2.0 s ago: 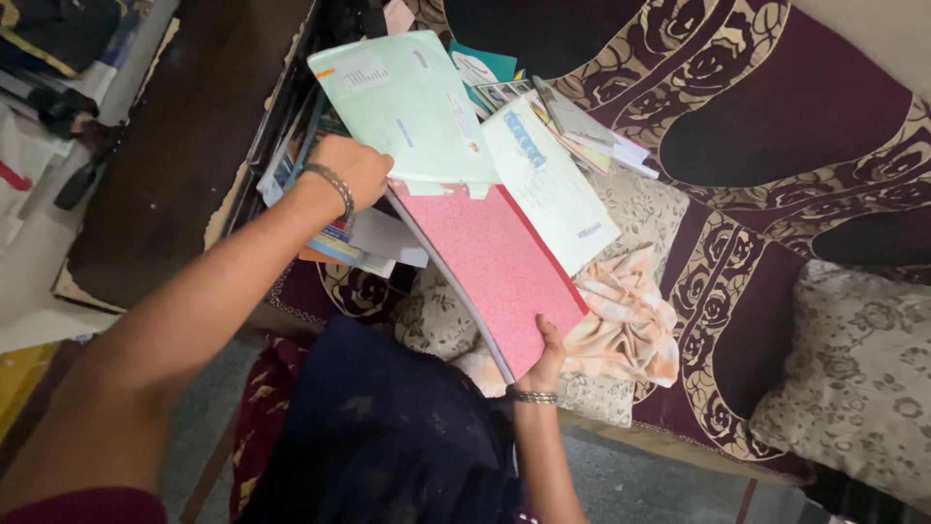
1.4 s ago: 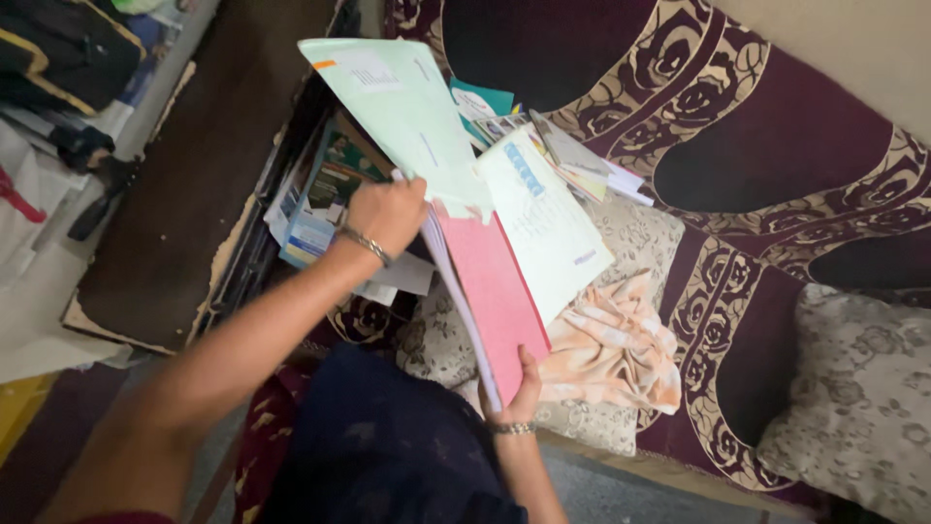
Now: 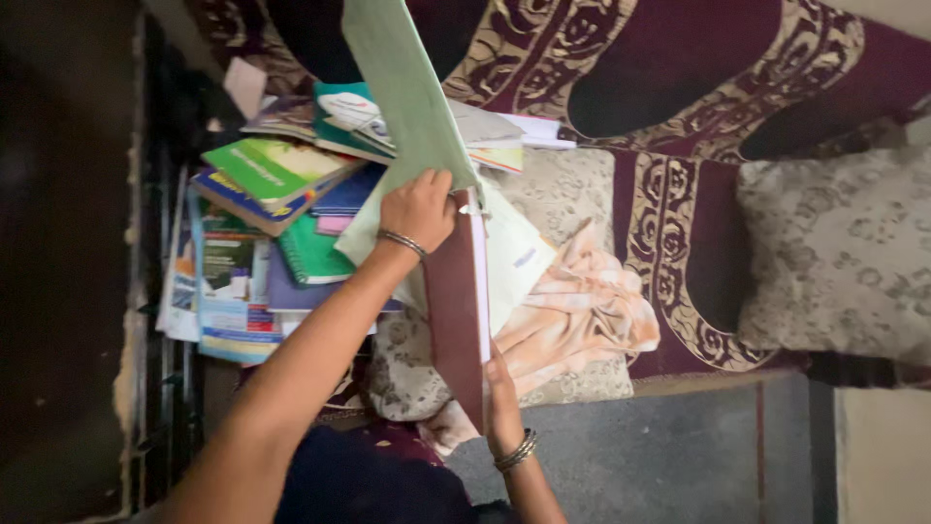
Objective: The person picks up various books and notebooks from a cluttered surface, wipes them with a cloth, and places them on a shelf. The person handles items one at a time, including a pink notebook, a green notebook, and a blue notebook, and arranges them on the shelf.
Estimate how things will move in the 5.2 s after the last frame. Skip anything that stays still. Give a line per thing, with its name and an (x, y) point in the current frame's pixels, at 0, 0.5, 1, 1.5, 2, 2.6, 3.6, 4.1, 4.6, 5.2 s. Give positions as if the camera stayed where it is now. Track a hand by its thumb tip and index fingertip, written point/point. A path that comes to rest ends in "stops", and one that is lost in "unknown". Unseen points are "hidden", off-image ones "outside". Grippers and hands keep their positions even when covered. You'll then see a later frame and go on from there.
pink hardcover notebook with red spine: (460, 306) (474, 318) (481, 308) (490, 315) (443, 297) (435, 323) (335, 374) (308, 407) (330, 413) (326, 428)
pale green envelope with white address label: (404, 95) (430, 107) (435, 92) (417, 95) (393, 95) (403, 107) (230, 185) (239, 209) (246, 230) (269, 243)
left hand: (445, 199)/(440, 190) (456, 193)/(446, 191) (472, 178)/(482, 170) (459, 191)/(460, 191) (411, 200)/(413, 195) (425, 236)/(421, 225) (252, 284)/(254, 276) (230, 302)/(242, 289) (248, 330)/(264, 325) (208, 332)/(228, 331)
right hand: (492, 360)/(482, 331) (508, 353)/(523, 285) (512, 347)/(523, 277) (519, 339)/(534, 271) (463, 353)/(474, 292) (444, 326)/(474, 279) (384, 347)/(394, 310) (376, 340)/(375, 332) (383, 281)/(379, 257) (402, 323)/(399, 316)

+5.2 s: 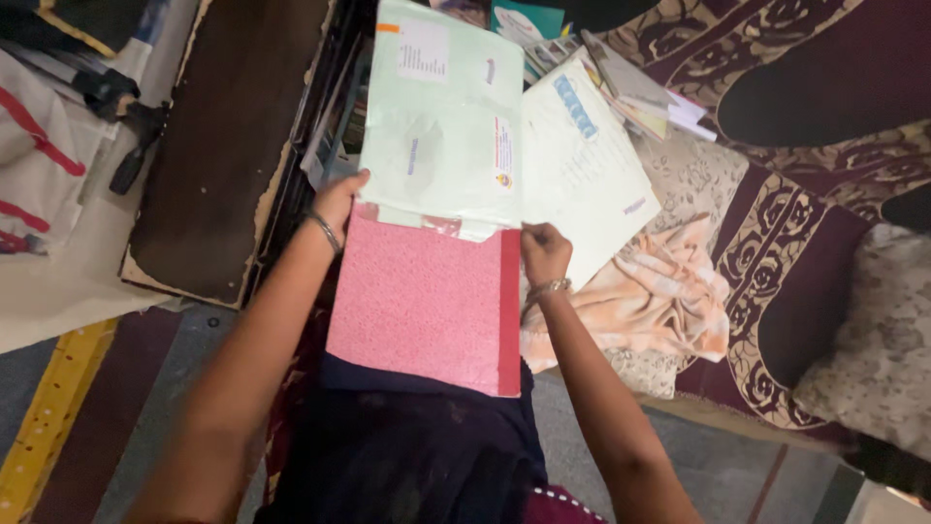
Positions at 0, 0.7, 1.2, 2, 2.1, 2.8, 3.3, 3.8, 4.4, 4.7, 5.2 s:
pink hardcover notebook with red spine: (429, 298) (437, 294) (512, 367) hidden hidden hidden hidden hidden hidden hidden hidden
pale green envelope with white address label: (444, 119) (451, 118) (452, 234) (520, 185) (531, 168) (656, 328) (650, 311) (605, 243) (596, 308) (581, 305) (542, 295)
pale green envelope with blue stamps: (582, 167) (582, 167) (582, 167) (582, 167) (582, 167) (577, 171) (640, 64) (508, 46) (439, 111) (423, 99) (448, 80)
left hand: (366, 178)/(376, 185) (385, 134)/(395, 152) (402, 270)/(398, 265) (402, 298)/(404, 251) (433, 217)/(427, 199) (522, 222)/(555, 206) (597, 28)/(596, 12) (398, 108)/(419, 75) (478, 186)/(482, 146) (485, 204)/(487, 196) (494, 141)/(486, 135)
right hand: (526, 235)/(523, 229) (505, 184)/(494, 189) (508, 309)/(507, 302) (536, 325)/(541, 290) (539, 278)/(545, 260) (654, 389)/(646, 372) (655, 374)/(649, 351) (626, 311)/(613, 289) (618, 369)/(610, 343) (611, 378)/(603, 351) (596, 365)/(582, 333)

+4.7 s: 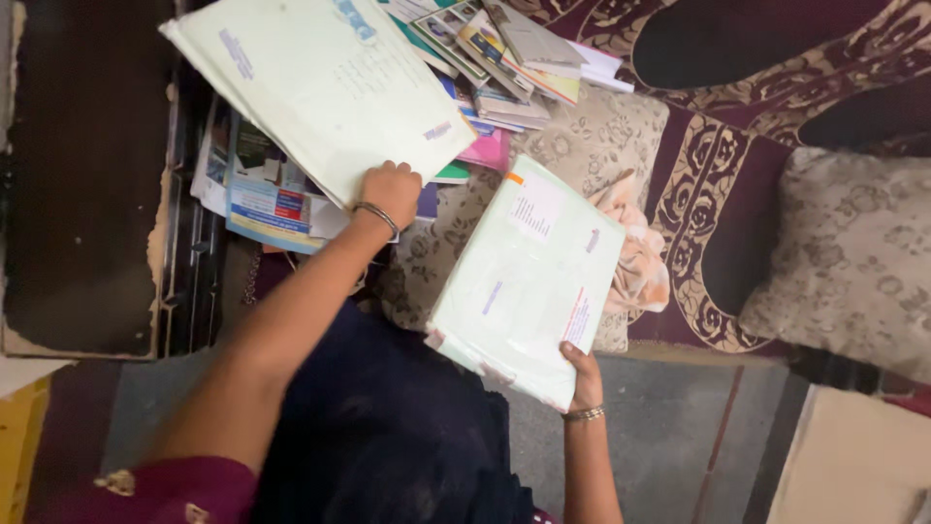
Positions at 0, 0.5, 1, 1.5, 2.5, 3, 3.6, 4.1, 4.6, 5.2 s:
pale green envelope with white address label: (528, 279) (482, 277) (425, 278) (427, 265) (394, 283) (395, 326) (394, 367) (404, 439) (380, 422) hidden
pale green envelope with blue stamps: (323, 90) (334, 70) (369, 71) (404, 136) (314, 159) (322, 210) (364, 253) (369, 323) (314, 280) (341, 318)
left hand: (410, 192)/(411, 183) (396, 125)/(388, 119) (416, 142)/(415, 135) (404, 227)/(407, 220) (324, 231)/(318, 236) (294, 257)/(301, 251) (327, 292)/(324, 270) (320, 359)/(303, 336) (288, 307)/(290, 275) (311, 334)/(303, 303)
right hand: (566, 348)/(558, 321) (545, 339)/(531, 308) (497, 307)/(480, 280) (479, 244)/(472, 227) (444, 235)/(441, 219) (472, 228)/(465, 213) (447, 274)/(438, 269) (470, 340)/(462, 307) (419, 263)/(456, 211) (247, 293)/(213, 260)

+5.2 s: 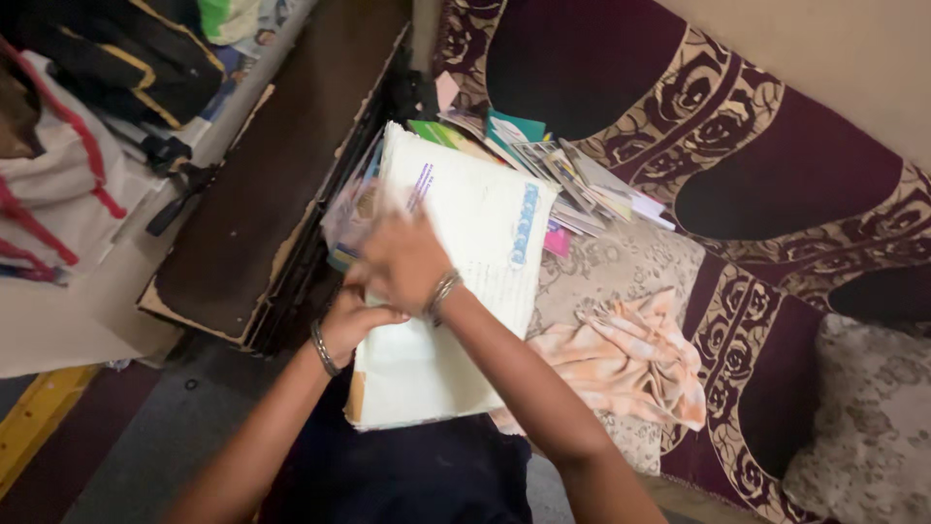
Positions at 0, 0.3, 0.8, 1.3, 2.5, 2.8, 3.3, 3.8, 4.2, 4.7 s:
pale green envelope with blue stamps: (451, 284) (423, 271) (399, 253) (360, 227) (59, 9) outside outside outside outside outside
left hand: (405, 314)/(401, 293) (384, 295)/(389, 287) (335, 278)/(345, 254) (312, 313)/(310, 283) outside outside outside outside outside (15, 205)/outside
right hand: (375, 265)/(366, 232) (476, 220)/(511, 188) (472, 279)/(467, 266) (436, 248)/(437, 238) (230, 79)/(249, 62) outside outside outside outside outside

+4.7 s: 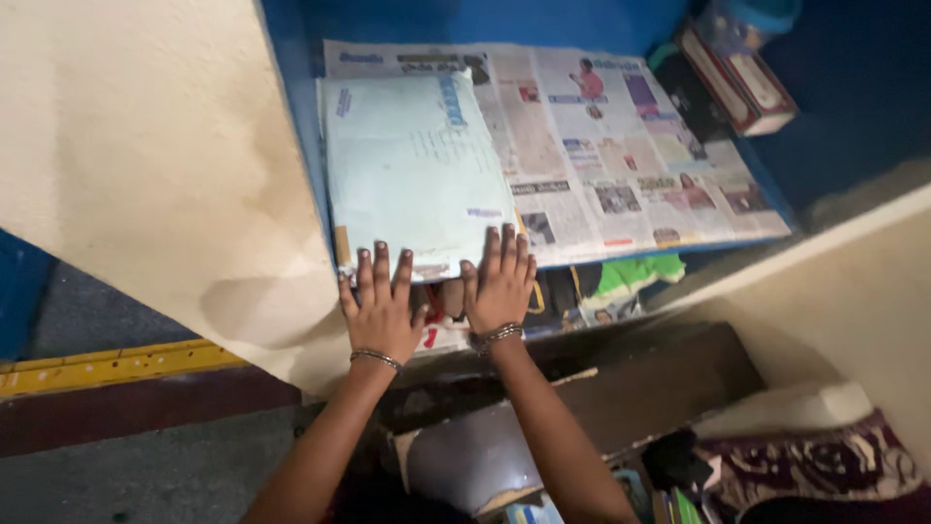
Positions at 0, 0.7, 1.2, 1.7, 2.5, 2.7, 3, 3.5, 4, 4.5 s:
pale green envelope with blue stamps: (415, 172) (459, 221) hidden hidden hidden hidden hidden hidden hidden hidden
left hand: (426, 309)/(405, 254) (525, 511)/(554, 457) outside outside outside outside outside outside outside outside
right hand: (465, 258)/(496, 223) (540, 503)/(586, 484) outside outside outside outside outside outside outside outside

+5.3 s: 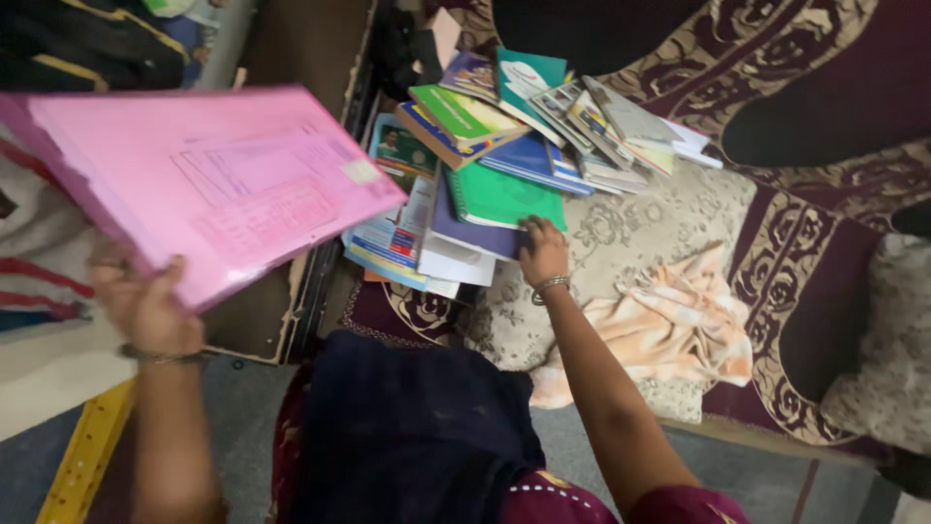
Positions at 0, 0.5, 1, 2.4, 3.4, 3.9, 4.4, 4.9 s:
pink plastic folder: (211, 182) (268, 206) (252, 207) stops
green spiral notebook: (505, 196) (495, 196) (456, 267) (511, 397) (360, 400) (210, 387) (125, 396) (225, 342)
peach and white cloth: (666, 323) (666, 323) (666, 323) (547, 165) (520, 262) (356, 151) (401, 331) (653, 312)
left hand: (180, 262)/(131, 250) (251, 285)/(211, 286) (410, 233)/(430, 243) (430, 203)/(446, 168) (364, 220)/(353, 187) (354, 327)/(353, 298) (325, 296)/(319, 277) (330, 261)/(318, 254)
right hand: (524, 249)/(524, 219) (491, 200)/(485, 185) (431, 353)/(424, 324) (493, 177)/(491, 125) (466, 260)/(427, 246) (350, 183)/(333, 118) (450, 373)/(443, 356) (677, 281)/(707, 268)

